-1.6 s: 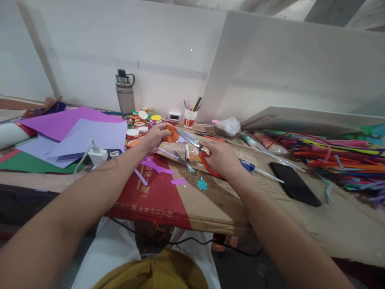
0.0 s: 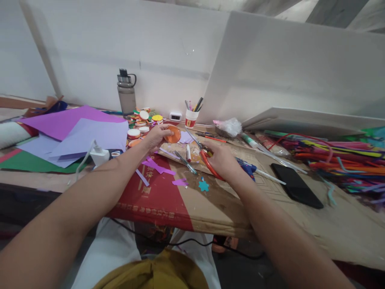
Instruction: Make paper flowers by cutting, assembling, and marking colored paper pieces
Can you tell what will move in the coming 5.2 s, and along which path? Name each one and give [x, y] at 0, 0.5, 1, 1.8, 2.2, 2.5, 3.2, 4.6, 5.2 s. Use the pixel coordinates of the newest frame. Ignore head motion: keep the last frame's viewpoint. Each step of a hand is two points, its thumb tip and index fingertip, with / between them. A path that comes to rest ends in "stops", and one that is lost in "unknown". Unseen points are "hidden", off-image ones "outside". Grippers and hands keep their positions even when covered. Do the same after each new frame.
left hand: [176, 135]/[177, 131] [174, 135]/[176, 132] [173, 136]/[176, 132] [173, 137]/[176, 133] [171, 136]/[174, 132] [172, 136]/[173, 132] [172, 136]/[174, 132] [176, 130]/[173, 128] [176, 132]/[182, 125]
right hand: [202, 151]/[197, 143] [205, 152]/[200, 142] [205, 153]/[199, 144] [205, 154]/[198, 147] [203, 156]/[194, 148] [205, 155]/[195, 146] [206, 154]/[197, 143] [192, 154]/[197, 165] [191, 154]/[201, 169]

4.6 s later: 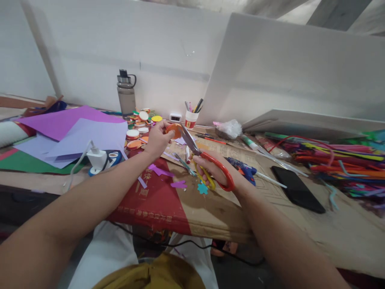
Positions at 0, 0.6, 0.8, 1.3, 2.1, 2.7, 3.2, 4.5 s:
left hand: [175, 132]/[172, 129] [176, 133]/[181, 126] [176, 133]/[182, 126] [176, 132]/[182, 125] [175, 133]/[177, 129] [175, 135]/[178, 131] stops
right hand: [192, 157]/[197, 167] [191, 156]/[200, 172] [192, 157]/[200, 172] [193, 157]/[203, 175] [192, 159]/[194, 166] [205, 156]/[202, 149] stops

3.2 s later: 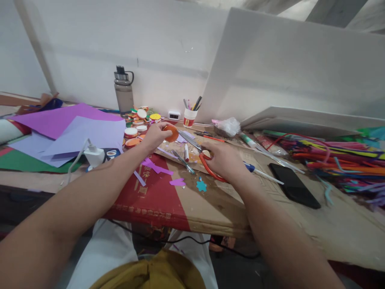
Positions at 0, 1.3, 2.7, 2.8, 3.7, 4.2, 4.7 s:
orange paper disc: [171, 133] [172, 134] [160, 117] [155, 110] [182, 136] [176, 133] [164, 126]
red and yellow handled scissors: [200, 150] [201, 150] [200, 153] [199, 152] [192, 153] stops
left hand: [172, 134]/[176, 131] [174, 134]/[176, 130] [162, 117]/[158, 113] [157, 109]/[152, 106] [182, 139]/[185, 133] [175, 134]/[177, 129] [166, 124]/[164, 123]
right hand: [204, 153]/[200, 147] [205, 153]/[199, 145] [204, 160]/[207, 159] [205, 160]/[208, 159] unknown

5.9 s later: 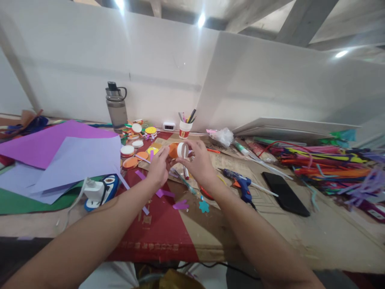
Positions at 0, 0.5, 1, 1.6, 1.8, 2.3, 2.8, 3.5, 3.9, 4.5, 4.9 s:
left hand: [171, 146]/[174, 146] [178, 148]/[182, 147] [177, 148]/[180, 147] [184, 154]/[183, 146] [177, 151]/[176, 147] [179, 152]/[178, 147] unknown
right hand: [178, 159]/[182, 142] [183, 158]/[184, 145] [182, 159]/[183, 146] [181, 158]/[182, 148] [183, 150]/[184, 146] [185, 150]/[186, 149] [187, 149]/[186, 147] [186, 150]/[188, 151] [185, 151]/[187, 150] [180, 155]/[185, 142] [177, 161]/[178, 144]

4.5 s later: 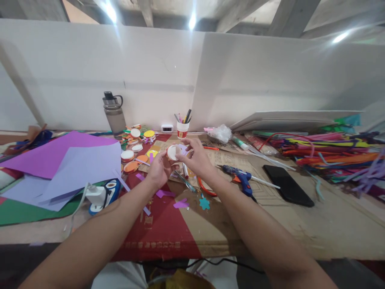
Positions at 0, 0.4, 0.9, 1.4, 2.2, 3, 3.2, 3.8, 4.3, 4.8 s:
orange paper disc: hidden hidden [169, 154] [169, 154] [170, 153] [171, 162] [170, 165] [170, 167] stops
white round paper cup base: [174, 153] [176, 154] [175, 154] [175, 154] [176, 153] [180, 148] [180, 148] [182, 147] [180, 151] [175, 147]
left hand: [168, 150]/[176, 144] [170, 150]/[175, 147] [168, 151]/[174, 149] [169, 151]/[176, 149] [170, 150]/[177, 150] [170, 155]/[172, 154] [172, 158]/[173, 158] [169, 156]/[169, 152] [173, 147]/[178, 146] [168, 146]/[170, 149]
right hand: [177, 156]/[180, 142] [175, 162]/[174, 145] [174, 163]/[173, 146] [175, 162]/[174, 147] [175, 162]/[174, 146] [187, 139]/[179, 151] [187, 140]/[178, 151] [187, 140]/[179, 148] [184, 141]/[178, 151] [184, 143]/[181, 152]

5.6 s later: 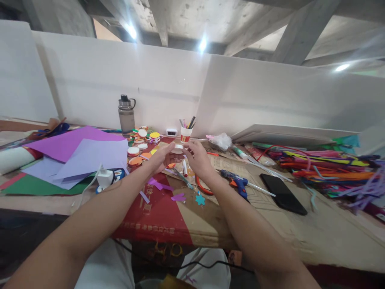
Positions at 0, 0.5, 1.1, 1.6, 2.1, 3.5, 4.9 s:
red and yellow handled scissors: [197, 177] [197, 177] [198, 172] [197, 165] [195, 160] [190, 168] [189, 168]
white round paper cup base: [178, 149] [171, 146] [167, 150] [169, 152] [173, 152] [172, 141] [174, 142]
left hand: [174, 141]/[182, 148] [164, 138]/[175, 145] [160, 140]/[168, 147] [164, 145]/[173, 151] [173, 150]/[178, 148] [170, 139]/[170, 140] [172, 141]/[171, 142]
right hand: [184, 149]/[180, 149] [193, 147]/[193, 147] [202, 176]/[203, 173] [196, 170]/[197, 164] [192, 169]/[193, 164] [188, 176]/[189, 176] [189, 175]/[187, 178]

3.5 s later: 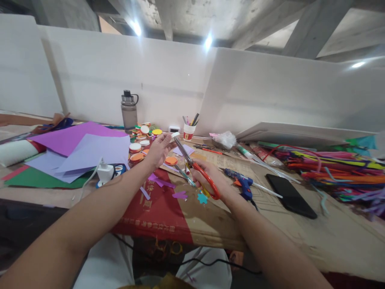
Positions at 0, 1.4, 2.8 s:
right hand: [190, 173]/[191, 173] [191, 172]/[189, 175] [190, 162]/[193, 174]

